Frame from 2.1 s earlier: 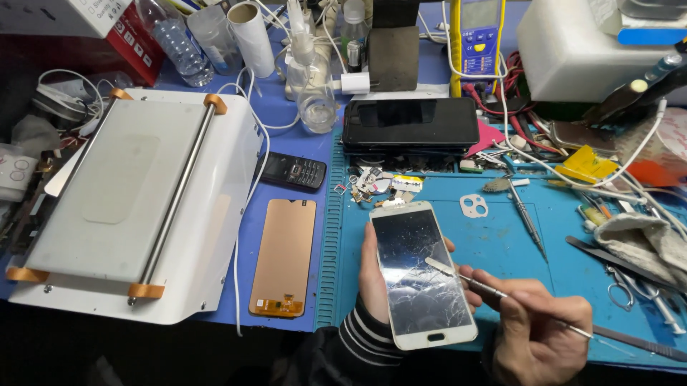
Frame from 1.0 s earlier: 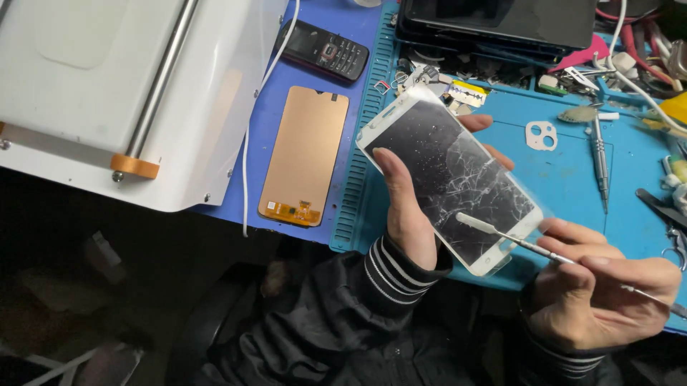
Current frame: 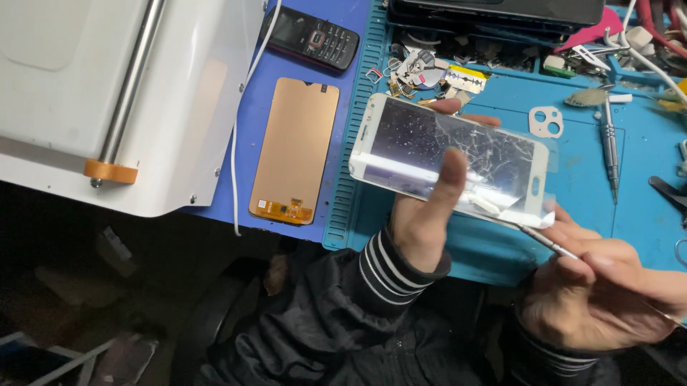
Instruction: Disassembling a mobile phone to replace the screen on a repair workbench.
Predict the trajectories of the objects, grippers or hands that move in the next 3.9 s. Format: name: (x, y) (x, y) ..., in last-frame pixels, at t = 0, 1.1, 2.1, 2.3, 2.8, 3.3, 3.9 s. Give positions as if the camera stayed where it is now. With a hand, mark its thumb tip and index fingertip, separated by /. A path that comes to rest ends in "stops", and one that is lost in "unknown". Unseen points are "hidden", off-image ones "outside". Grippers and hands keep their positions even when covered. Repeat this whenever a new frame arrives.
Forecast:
metal pry spatula: (572, 257) (553, 268) (523, 289) (540, 287) stops
left hand: (449, 153)/(460, 108) (401, 135)/(453, 114) (442, 148)/(442, 111) (444, 148)/(455, 112) (439, 146)/(453, 112) (433, 145)/(447, 109) (428, 143)/(445, 112)
right hand: (574, 256)/(613, 255) (537, 275)/(580, 266) (508, 307)/(540, 296) (517, 307)/(547, 289) (514, 310)/(547, 283) (527, 291)/(568, 281) (522, 294)/(554, 283)

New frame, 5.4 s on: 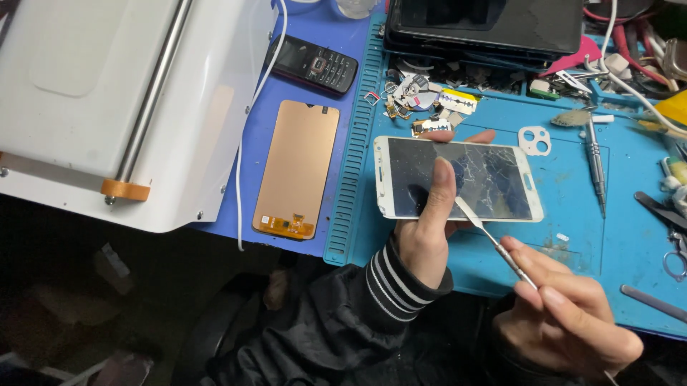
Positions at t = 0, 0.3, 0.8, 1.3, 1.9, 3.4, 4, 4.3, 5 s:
white smartphone with cracked screen: (457, 179) (458, 180) (462, 187) (466, 190) stops
left hand: (446, 167)/(461, 139) (441, 166)/(454, 134) (446, 170)/(458, 140) (447, 174)/(464, 143) (435, 163)/(472, 145) (398, 156)/(466, 147) (397, 149)/(463, 145) (398, 149)/(464, 146) (407, 162)/(473, 145)
right hand: (515, 325)/(538, 289) (504, 316)/(535, 293) (532, 286)/(554, 280) (524, 281)/(550, 279) (508, 301)/(551, 288) (507, 281)/(545, 289) (517, 282)/(556, 282) (509, 286)/(545, 287) (517, 283)/(551, 281)

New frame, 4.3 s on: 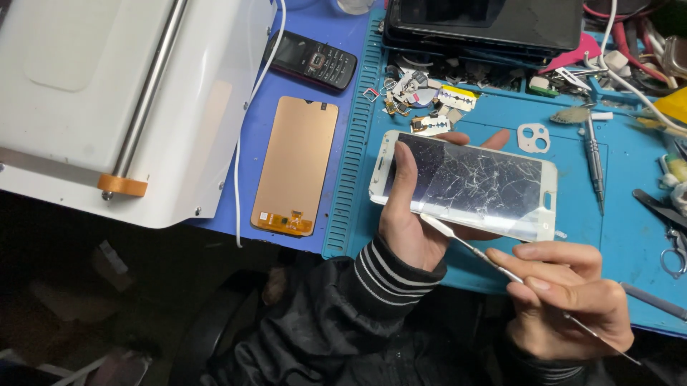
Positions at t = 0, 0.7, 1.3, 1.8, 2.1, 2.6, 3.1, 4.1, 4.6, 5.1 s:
white smartphone with cracked screen: (464, 187) (467, 187) (468, 187) (471, 187) (471, 192) (475, 188) (487, 196) (494, 199) (468, 190) (474, 202)
metal pry spatula: (526, 285) (537, 282) (520, 279) (527, 277) (541, 272) (520, 274) (496, 255) (517, 266) (525, 270) (519, 273)
left hand: (397, 145)/(464, 142) (407, 157)/(473, 141) (418, 159)/(478, 145) (418, 160)/(477, 142) (446, 175)/(471, 139) (442, 171)/(483, 146) (448, 180)/(487, 150) (445, 179)/(489, 152) (407, 174)/(467, 145) (434, 187)/(477, 168)
right hand: (508, 283)/(545, 284) (516, 279)/(551, 277) (500, 272)/(541, 281) (514, 267)/(542, 278) (520, 266)/(553, 279) (500, 267)/(535, 280) (484, 267)/(518, 268) (503, 271)/(528, 279) (513, 277)/(546, 285) (506, 274)/(533, 289)

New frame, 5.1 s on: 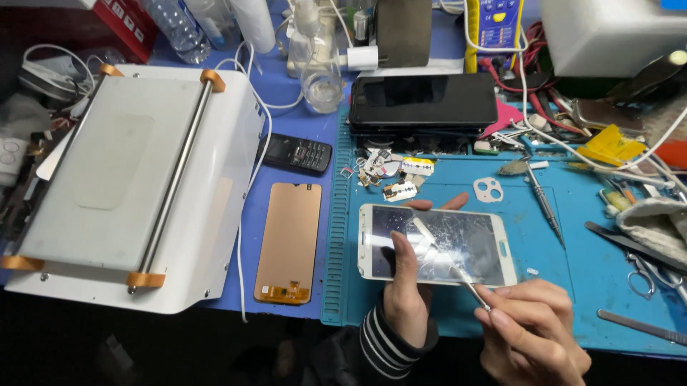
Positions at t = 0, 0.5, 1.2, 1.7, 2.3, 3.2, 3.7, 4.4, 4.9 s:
white smartphone with cracked screen: (435, 246) (438, 240) (433, 245) (422, 241) (406, 254) (439, 279) (440, 282) (444, 285) (445, 284)
metal pry spatula: (483, 303) (488, 296) (473, 299) (476, 301) (498, 297) (518, 281) (531, 274) (525, 270) (538, 269)
left hand: (396, 237)/(435, 216) (409, 231)/(436, 200) (384, 236)/(427, 207) (371, 232)/(418, 207) (322, 224)/(407, 200) (351, 217)/(472, 241) (360, 219)/(431, 237) (378, 234)/(381, 218) (380, 230)/(383, 217)
right hand: (474, 306)/(496, 316) (477, 301)/(499, 307) (466, 314)/(484, 309) (466, 306)/(485, 311) (498, 310)/(536, 303) (533, 286)/(565, 282) (552, 278)/(581, 272) (511, 273)/(533, 266) (537, 268)/(560, 263)

